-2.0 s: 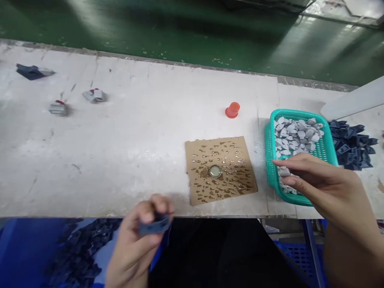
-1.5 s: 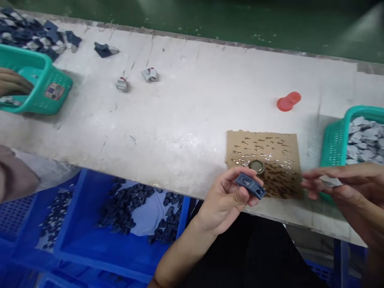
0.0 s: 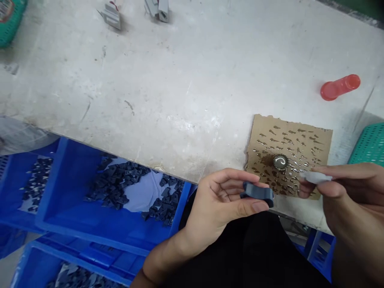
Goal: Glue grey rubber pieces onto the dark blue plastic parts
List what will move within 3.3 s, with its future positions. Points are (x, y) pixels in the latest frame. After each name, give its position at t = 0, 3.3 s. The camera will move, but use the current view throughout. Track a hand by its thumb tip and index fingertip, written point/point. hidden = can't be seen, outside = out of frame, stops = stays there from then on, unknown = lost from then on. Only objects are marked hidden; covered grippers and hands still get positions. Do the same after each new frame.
left hand: (276, 215)/(261, 184) (183, 191)/(177, 185)
right hand: (312, 181)/(315, 173) outside

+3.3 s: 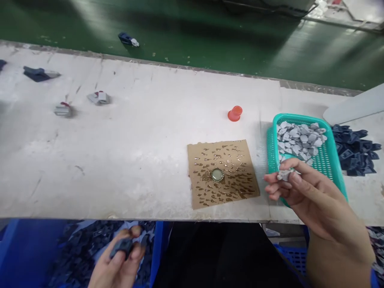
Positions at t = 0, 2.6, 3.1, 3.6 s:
grey rubber piece: (287, 174) (181, 53) (164, 45) (164, 45)
dark blue plastic part: (122, 247) (174, 56) (157, 48) (157, 48)
grey rubber piece: hidden hidden (317, 185) (253, 183)
left hand: (131, 236)/(134, 231) (190, 40)/(181, 46) unknown
right hand: (287, 174)/(279, 173) (287, 166)/(279, 167) (309, 188)/(311, 180) (255, 190)/(250, 177)

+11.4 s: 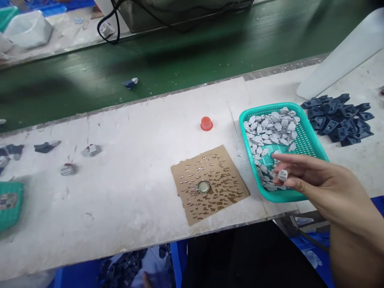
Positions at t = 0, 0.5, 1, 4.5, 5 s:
grey rubber piece: (283, 174) (284, 176) (245, 185) (110, 97) (110, 97)
dark blue plastic part: hidden hidden outside (103, 102) (103, 102)
grey rubber piece: hidden hidden hidden (279, 160) (260, 184)
right hand: (280, 178)/(276, 160) (275, 177)/(270, 173) (235, 191)/(233, 183) (279, 164)/(275, 159) (259, 187)/(253, 177)

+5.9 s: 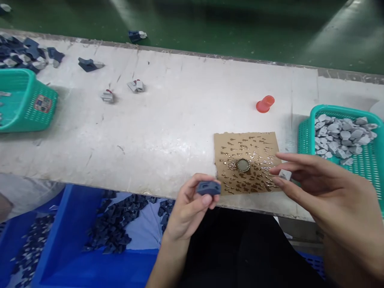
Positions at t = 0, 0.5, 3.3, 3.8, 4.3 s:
grey rubber piece: (285, 174) (260, 168) outside stops
dark blue plastic part: (208, 188) (194, 186) (204, 10) stops
grey rubber piece: hidden hidden hidden (356, 169) (314, 172)
left hand: (211, 199)/(209, 182) (223, 189)/(223, 175) unknown
right hand: (273, 178)/(278, 163) (267, 165)/(258, 163) unknown

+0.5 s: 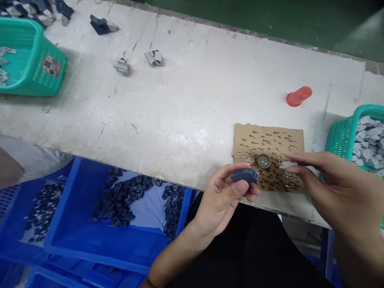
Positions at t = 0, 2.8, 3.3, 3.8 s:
grey rubber piece: (288, 166) outside stops
dark blue plastic part: (245, 176) outside stops
grey rubber piece: hidden hidden outside (357, 177)

